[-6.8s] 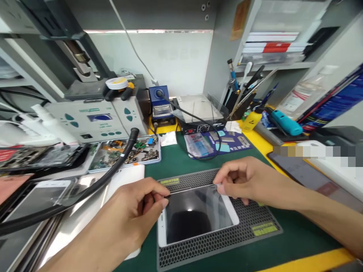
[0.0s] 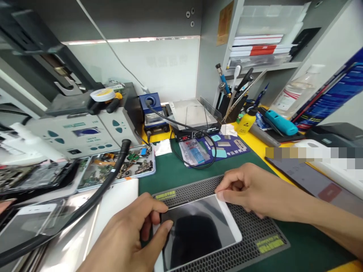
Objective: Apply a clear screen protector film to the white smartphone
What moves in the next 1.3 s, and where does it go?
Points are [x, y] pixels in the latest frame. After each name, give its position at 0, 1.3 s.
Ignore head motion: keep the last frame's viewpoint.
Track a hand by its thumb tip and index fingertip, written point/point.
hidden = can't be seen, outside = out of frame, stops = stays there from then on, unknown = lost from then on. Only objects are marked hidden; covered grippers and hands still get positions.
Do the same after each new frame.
left hand: [168, 219]/[165, 222] [158, 220]/[165, 205]
right hand: [215, 198]/[221, 204] [216, 192]/[223, 197]

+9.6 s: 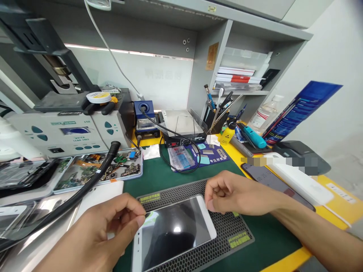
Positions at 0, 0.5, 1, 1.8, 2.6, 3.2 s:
left hand: [142, 213]/[139, 228] [147, 213]/[143, 226] [143, 220]/[142, 226] [147, 216]/[142, 221] [146, 212]/[142, 218] [146, 210]/[142, 223]
right hand: [208, 211]/[213, 212] outside [198, 195]/[196, 191] [196, 207]/[197, 202] [197, 202]/[197, 202] [194, 200]/[196, 203]

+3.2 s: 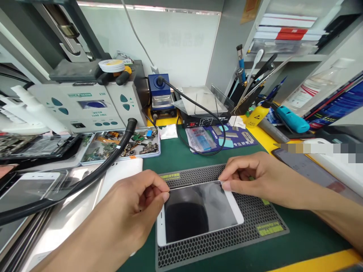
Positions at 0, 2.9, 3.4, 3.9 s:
left hand: [168, 188]/[164, 200] [169, 196]/[162, 202] [167, 195]/[164, 204] [164, 195]/[160, 205]

